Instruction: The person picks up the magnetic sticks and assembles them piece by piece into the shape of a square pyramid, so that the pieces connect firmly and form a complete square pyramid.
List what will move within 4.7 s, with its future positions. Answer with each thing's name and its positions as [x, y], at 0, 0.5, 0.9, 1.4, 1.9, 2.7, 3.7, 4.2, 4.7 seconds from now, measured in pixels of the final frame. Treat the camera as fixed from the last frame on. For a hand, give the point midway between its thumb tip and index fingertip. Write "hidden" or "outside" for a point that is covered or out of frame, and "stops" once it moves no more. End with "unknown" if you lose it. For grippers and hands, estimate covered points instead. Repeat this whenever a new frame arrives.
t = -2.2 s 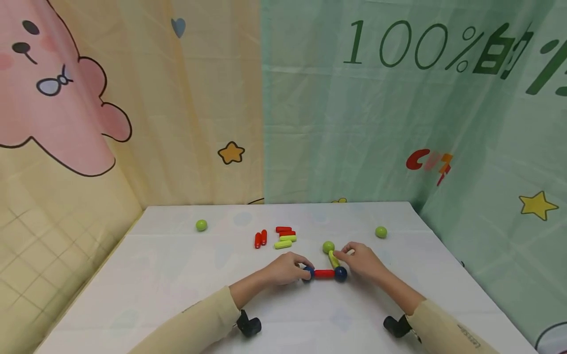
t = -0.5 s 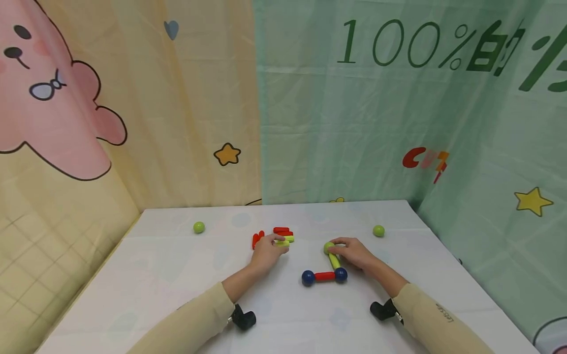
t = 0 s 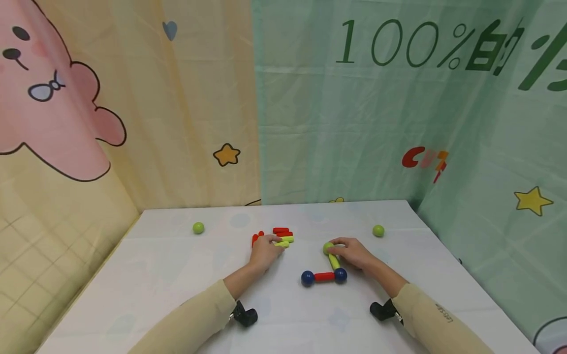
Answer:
yellow-green magnetic stick: [282, 245] [283, 248] [288, 249] [301, 250] [316, 250] stops
left hand: [280, 246] [281, 249] [286, 251] [301, 252] [314, 253] [311, 249] [266, 236] [237, 230] [211, 226]

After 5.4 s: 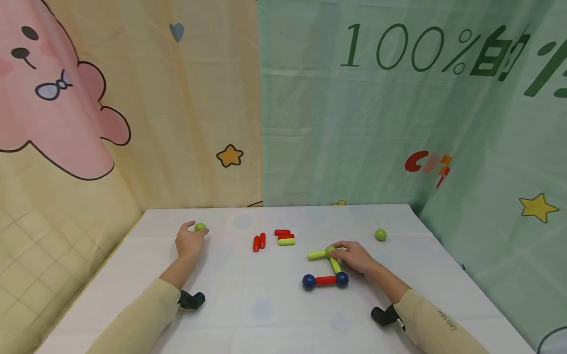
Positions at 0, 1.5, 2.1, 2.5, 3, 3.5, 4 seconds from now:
green magnetic ball: [200, 229] [209, 230] [230, 230] [252, 237] [276, 251] [294, 260] [302, 258]
left hand: [195, 227] [204, 232] [226, 231] [248, 238] [273, 251] [293, 261] [300, 259]

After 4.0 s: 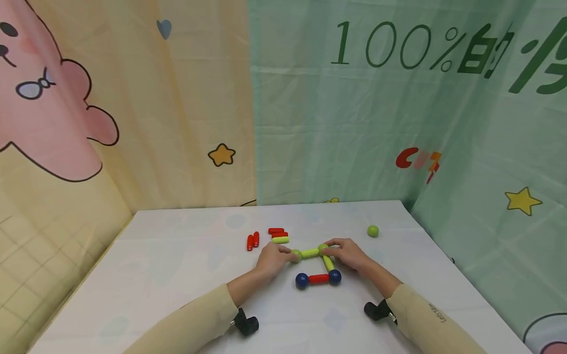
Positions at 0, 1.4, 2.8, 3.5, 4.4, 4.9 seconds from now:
yellow-green magnetic stick: [281, 240] [280, 240] [283, 242] [284, 241] [283, 256] [287, 261]
left hand: [294, 257] [282, 241] [279, 245] [281, 246] [279, 261] [283, 266]

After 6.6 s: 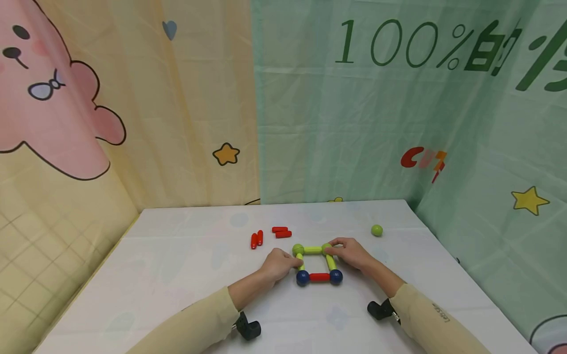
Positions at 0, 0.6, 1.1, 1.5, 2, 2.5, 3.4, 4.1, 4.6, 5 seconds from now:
red magnetic stick: [283, 234] [283, 234] [283, 234] [286, 233] [287, 234] [289, 236] [292, 233] [292, 238] [295, 246] [300, 256]
left hand: [299, 269] [289, 258] [283, 241] [284, 234] [283, 235] [286, 239] [290, 236] [289, 240] [293, 246] [298, 256]

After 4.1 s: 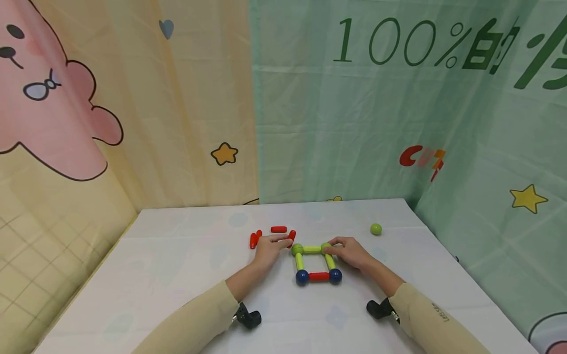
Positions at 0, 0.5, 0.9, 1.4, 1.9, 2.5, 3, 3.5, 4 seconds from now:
yellow-green magnetic stick: [312, 250] [312, 250] [312, 250] [312, 250] [312, 250] [318, 248] [327, 253] [331, 255] [331, 256]
green magnetic ball: [297, 250] [297, 250] [297, 250] [297, 250] [297, 250] [304, 242] [318, 242] [328, 243] [327, 243]
yellow-green magnetic stick: [299, 262] [299, 262] [299, 262] [299, 262] [299, 262] [301, 251] [307, 248] [314, 245] [314, 245]
red magnetic stick: [291, 238] [294, 245] [299, 256] [303, 264] [304, 264] [296, 253] [297, 243] [303, 236] [303, 236]
left hand: [289, 239] [292, 246] [298, 256] [300, 264] [303, 272] [292, 261] [293, 250] [298, 243] [298, 243]
right hand: [323, 250] [323, 250] [323, 250] [323, 250] [322, 247] [328, 254] [335, 266] [334, 270] [325, 241]

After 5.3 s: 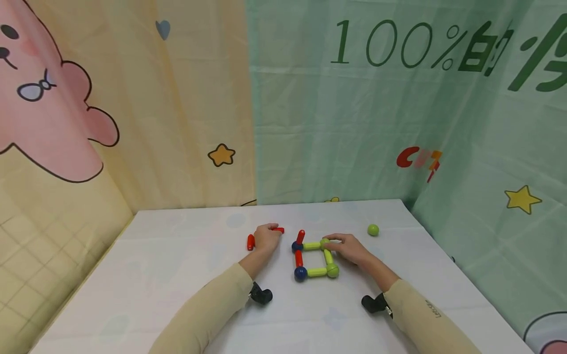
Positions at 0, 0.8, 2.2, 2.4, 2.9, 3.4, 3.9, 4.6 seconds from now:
red magnetic stick: [278, 230] [288, 236] [288, 231] [289, 232] [287, 240] [292, 249] [303, 258] [302, 260]
left hand: [276, 230] [285, 237] [286, 233] [287, 234] [285, 239] [290, 248] [300, 258] [301, 261]

